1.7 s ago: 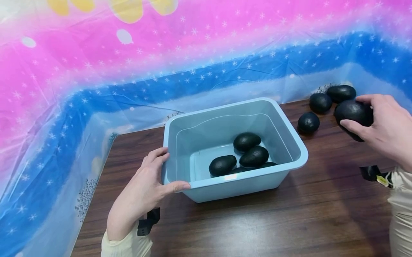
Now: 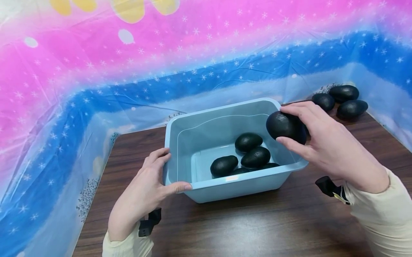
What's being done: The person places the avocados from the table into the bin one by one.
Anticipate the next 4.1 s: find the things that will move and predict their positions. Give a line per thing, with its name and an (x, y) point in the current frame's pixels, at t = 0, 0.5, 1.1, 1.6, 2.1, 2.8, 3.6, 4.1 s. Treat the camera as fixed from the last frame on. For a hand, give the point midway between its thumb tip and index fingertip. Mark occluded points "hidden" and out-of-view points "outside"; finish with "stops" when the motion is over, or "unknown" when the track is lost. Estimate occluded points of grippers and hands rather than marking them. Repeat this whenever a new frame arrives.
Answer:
dark avocado: (286, 128) (282, 132) (260, 133) stops
right hand: (272, 126) (268, 130) (273, 126) (290, 117) (309, 103) (301, 113) (298, 118) (300, 120)

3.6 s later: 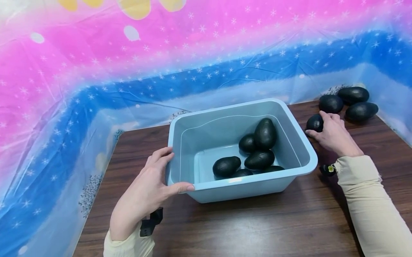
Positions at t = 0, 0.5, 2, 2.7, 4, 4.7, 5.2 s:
dark avocado: (317, 125) (316, 126) (329, 117) (332, 99) (306, 109) (295, 119) (232, 156)
right hand: (305, 120) (307, 121) (316, 112) (321, 96) (298, 116) (287, 127) (286, 125)

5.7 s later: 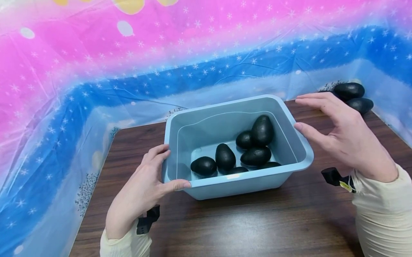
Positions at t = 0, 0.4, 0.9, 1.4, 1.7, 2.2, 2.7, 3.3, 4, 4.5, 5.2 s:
right hand: (288, 115) (294, 111) (314, 97) (332, 87) (347, 92) (348, 99) (334, 101) (322, 96) (318, 99) (312, 100) (317, 98)

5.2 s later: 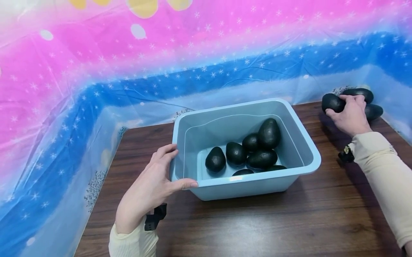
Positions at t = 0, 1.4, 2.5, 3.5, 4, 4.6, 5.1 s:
dark avocado: (334, 104) (328, 90) (293, 119) (258, 164) stops
right hand: (325, 103) (320, 93) (288, 121) (284, 130) (288, 127) (315, 106) (341, 98)

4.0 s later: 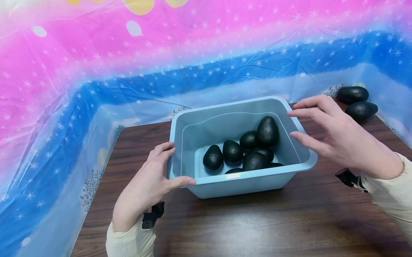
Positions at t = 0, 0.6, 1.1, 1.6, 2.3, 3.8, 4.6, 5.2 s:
dark avocado: (361, 111) (361, 111) (361, 111) (361, 111) (357, 111) (354, 115) (352, 102) (345, 90)
right hand: (284, 125) (311, 104) (337, 96) (352, 105) (350, 107) (345, 109) (340, 98) (331, 89)

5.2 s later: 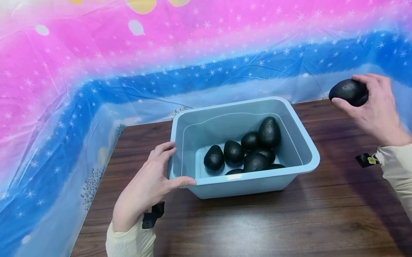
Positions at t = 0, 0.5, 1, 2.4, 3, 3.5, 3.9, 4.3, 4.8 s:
dark avocado: (348, 91) (341, 89) (327, 96) (246, 168) stops
right hand: (334, 90) (329, 89) (316, 100) (283, 125) (294, 118) (322, 90) (352, 74) (355, 83) (347, 94)

